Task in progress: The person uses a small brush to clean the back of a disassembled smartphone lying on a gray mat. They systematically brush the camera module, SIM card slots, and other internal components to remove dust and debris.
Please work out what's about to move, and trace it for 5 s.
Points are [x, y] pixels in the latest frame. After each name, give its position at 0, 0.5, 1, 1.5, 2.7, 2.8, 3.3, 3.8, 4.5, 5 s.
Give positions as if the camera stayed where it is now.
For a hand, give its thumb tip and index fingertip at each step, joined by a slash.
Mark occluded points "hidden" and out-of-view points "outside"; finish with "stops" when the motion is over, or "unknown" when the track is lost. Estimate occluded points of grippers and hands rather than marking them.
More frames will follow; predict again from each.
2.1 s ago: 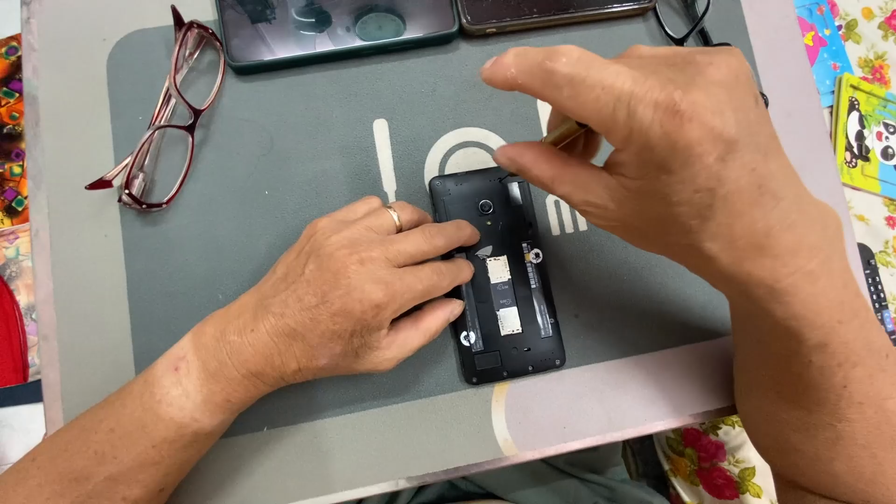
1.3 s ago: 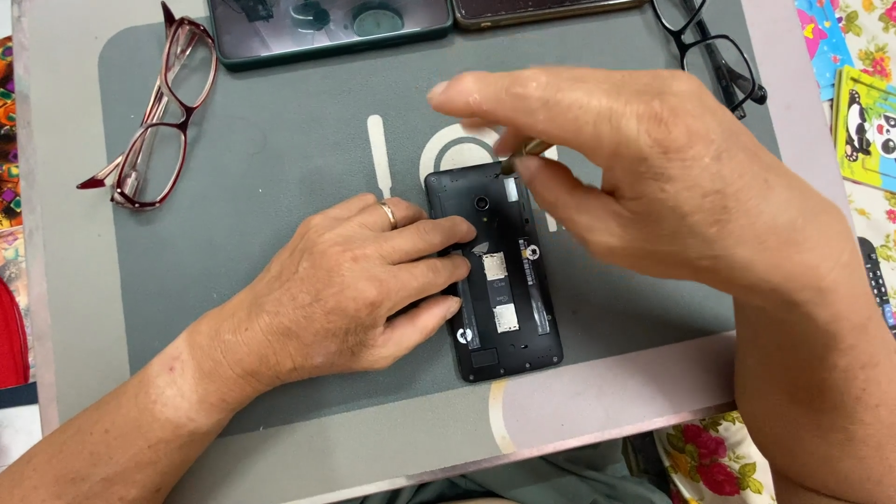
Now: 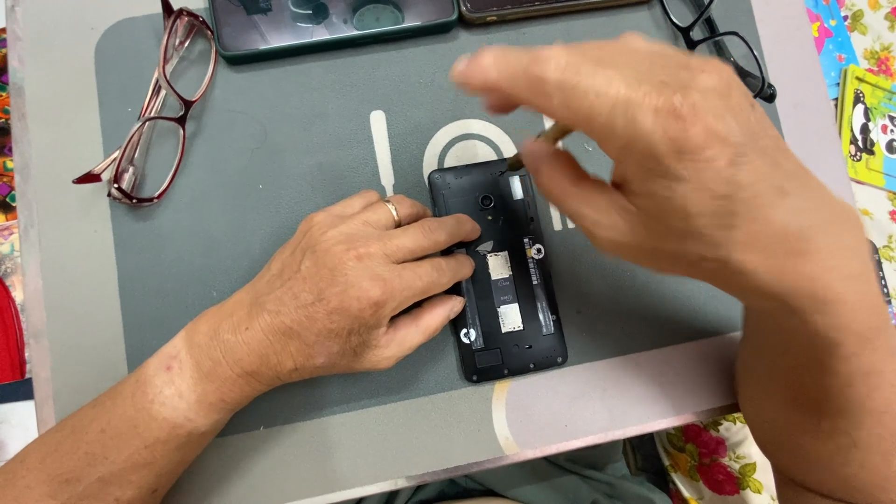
gold-handled precision screwdriver: [556, 133] [560, 137] [556, 138] [544, 146] [546, 145] [555, 140] [705, 170] [649, 201] [636, 202] [624, 199]
right hand: [549, 134]/[476, 78] [557, 146]/[485, 83] [525, 140]/[482, 79] [538, 143]/[470, 93] [539, 158]/[477, 88] [539, 149]/[485, 77] [642, 168]/[736, 37] [620, 181]/[695, 100] [605, 186]/[651, 118] [598, 182]/[604, 132]

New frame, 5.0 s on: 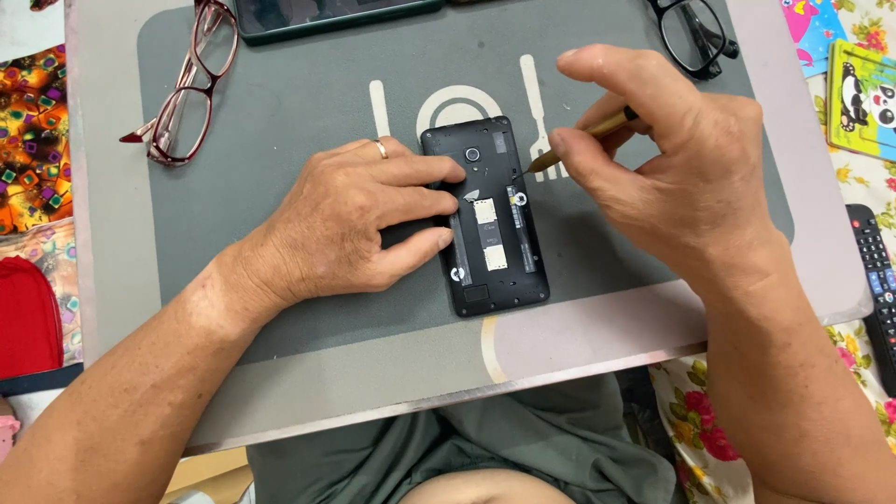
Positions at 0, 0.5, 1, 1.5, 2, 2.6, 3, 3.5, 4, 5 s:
gold-handled precision screwdriver: [594, 133] [567, 127] [560, 94] [573, 107] [573, 108] [561, 123] [526, 150] [537, 142] [551, 134] [529, 145]
left hand: [447, 222]/[451, 211] [448, 228]/[452, 210] [446, 228]/[447, 216] [449, 232]/[450, 215] [449, 233]/[450, 212] [449, 232]/[452, 211] [447, 232]/[451, 211] [446, 232]/[450, 214] [447, 231]/[448, 213] [397, 166]/[426, 151]
right hand: [572, 124]/[569, 68] [551, 130]/[521, 83] [519, 106]/[531, 68] [543, 101]/[536, 84] [547, 102]/[534, 80] [540, 120]/[523, 107] [528, 95]/[500, 113] [561, 135]/[494, 126] [539, 126]/[498, 105] [567, 118]/[510, 131]

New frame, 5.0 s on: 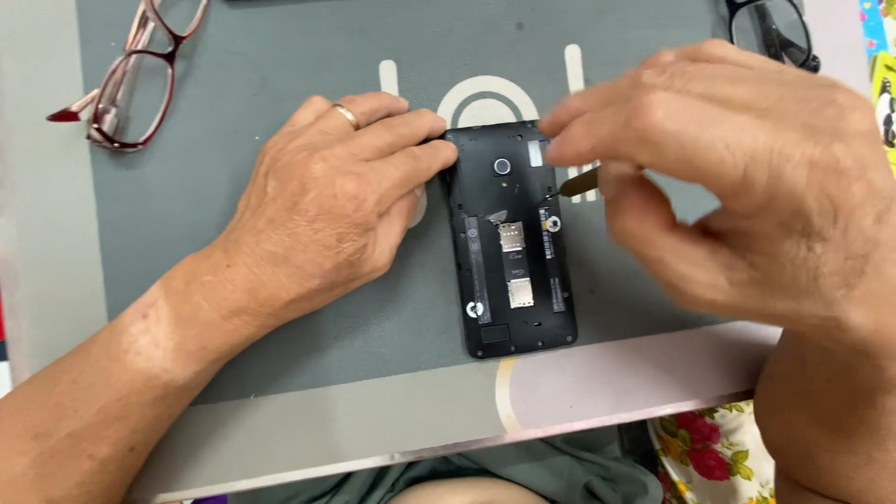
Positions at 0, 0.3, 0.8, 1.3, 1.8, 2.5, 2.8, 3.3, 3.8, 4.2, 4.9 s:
gold-handled precision screwdriver: [585, 181] [617, 160] [608, 173] [618, 170] [613, 170] [616, 169] [617, 169] [583, 190] [612, 173] [619, 168] [610, 173]
right hand: [638, 151]/[564, 162] [614, 144]/[549, 122] [613, 155]/[552, 141] [587, 176]/[579, 93] [588, 154]/[554, 121] [587, 143]/[557, 130] [584, 142]/[558, 129] [638, 177]/[537, 172] [602, 154]/[551, 141] [581, 148]/[561, 121] [583, 176]/[562, 122]

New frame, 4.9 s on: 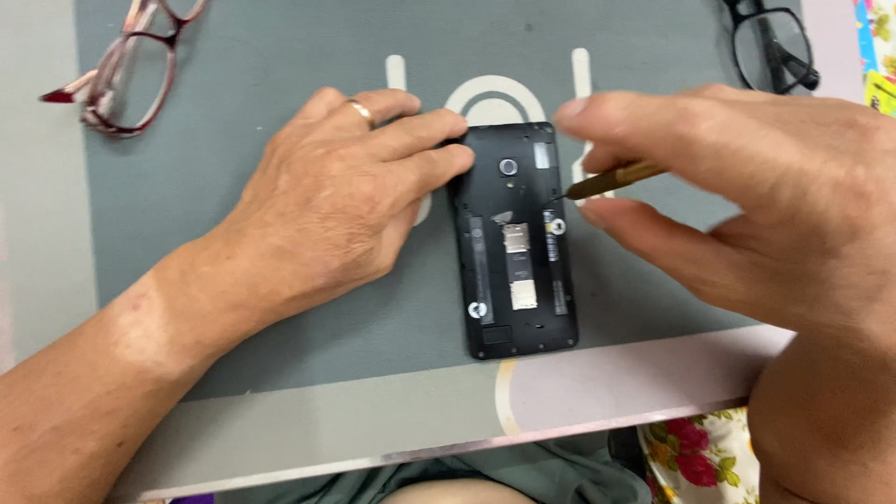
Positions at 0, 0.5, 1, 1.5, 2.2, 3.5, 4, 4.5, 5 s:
gold-handled precision screwdriver: [619, 176] [562, 191] [558, 182] [554, 187] [559, 179] [525, 186] [538, 168] [489, 191] [499, 192]
left hand: [416, 177]/[458, 161] [404, 168]/[447, 164] [414, 174]/[430, 183] [411, 178]/[445, 170] [413, 175]/[443, 171] [399, 175]/[455, 164] [417, 189]/[432, 180] [395, 183]/[452, 168] [398, 179]/[461, 158]
right hand: [591, 179]/[574, 124] [517, 177]/[511, 140] [509, 169]/[512, 139] [501, 168]/[503, 145] [501, 154]/[514, 147] [496, 150]/[489, 171] [465, 133]/[458, 117] [533, 182]/[409, 140] [506, 191]/[428, 153]

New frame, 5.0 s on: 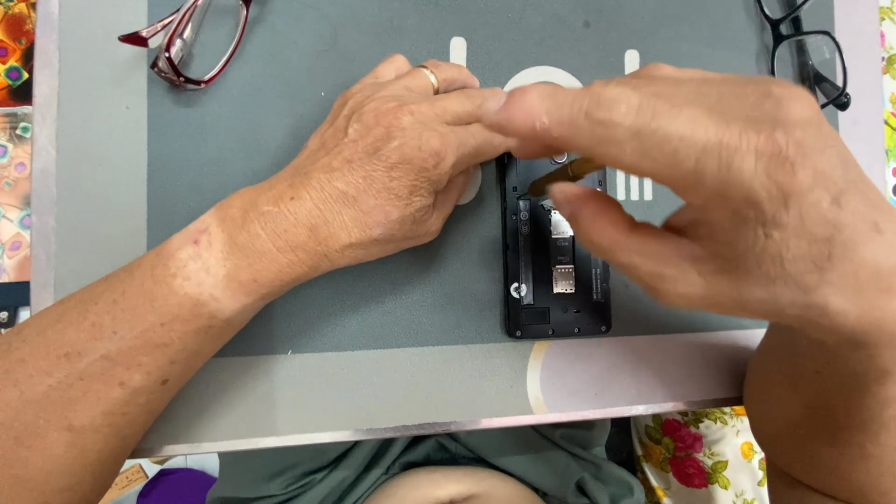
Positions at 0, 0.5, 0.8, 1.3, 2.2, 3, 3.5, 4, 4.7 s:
gold-handled precision screwdriver: [571, 169] [578, 166] [541, 195] [583, 165] [536, 191] [566, 183] [563, 182] [576, 166] [579, 160]
left hand: [454, 156]/[520, 141] [457, 150]/[497, 154] [452, 148]/[517, 137] [464, 156]/[503, 150] [463, 145]/[498, 146] [461, 146]/[502, 153] [448, 146]/[505, 147] [457, 156]/[514, 145] [469, 161]/[514, 142]
right hand: [574, 171]/[511, 125] [551, 134]/[524, 111] [551, 138]/[516, 133] [594, 138]/[519, 105] [575, 176]/[475, 161] [593, 161]/[517, 159] [567, 175]/[505, 155] [552, 125]/[507, 123] [597, 168]/[520, 82]

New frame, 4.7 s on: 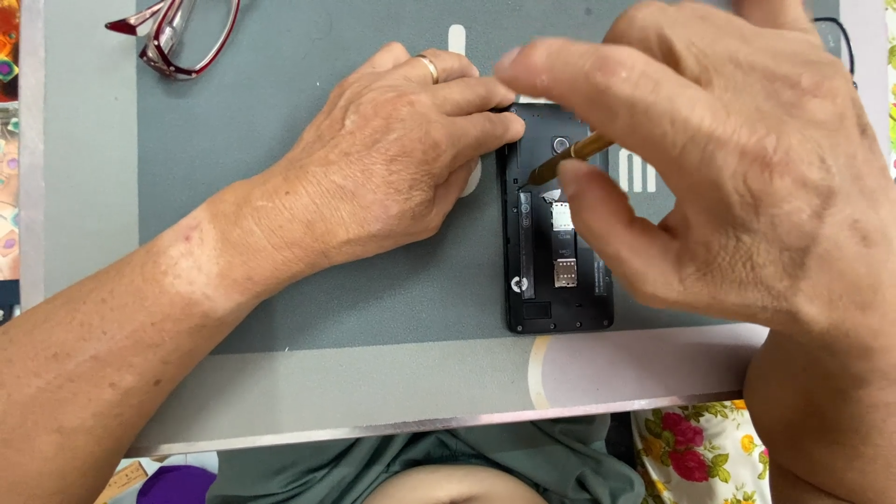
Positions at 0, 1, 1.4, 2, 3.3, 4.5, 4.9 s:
gold-handled precision screwdriver: [581, 150] [546, 176] [590, 152] [572, 163] [582, 158] [595, 145] [593, 150]
left hand: [468, 153]/[513, 133] [466, 148]/[505, 136] [461, 151]/[489, 149] [457, 152]/[505, 140] [467, 146]/[495, 147] [468, 149]/[496, 145] [465, 149]/[503, 139]
right hand: [599, 158]/[520, 69] [586, 110]/[525, 85] [528, 138]/[509, 100] [597, 147]/[508, 106] [613, 144]/[518, 112] [566, 129]/[522, 92] [552, 136]/[525, 102]

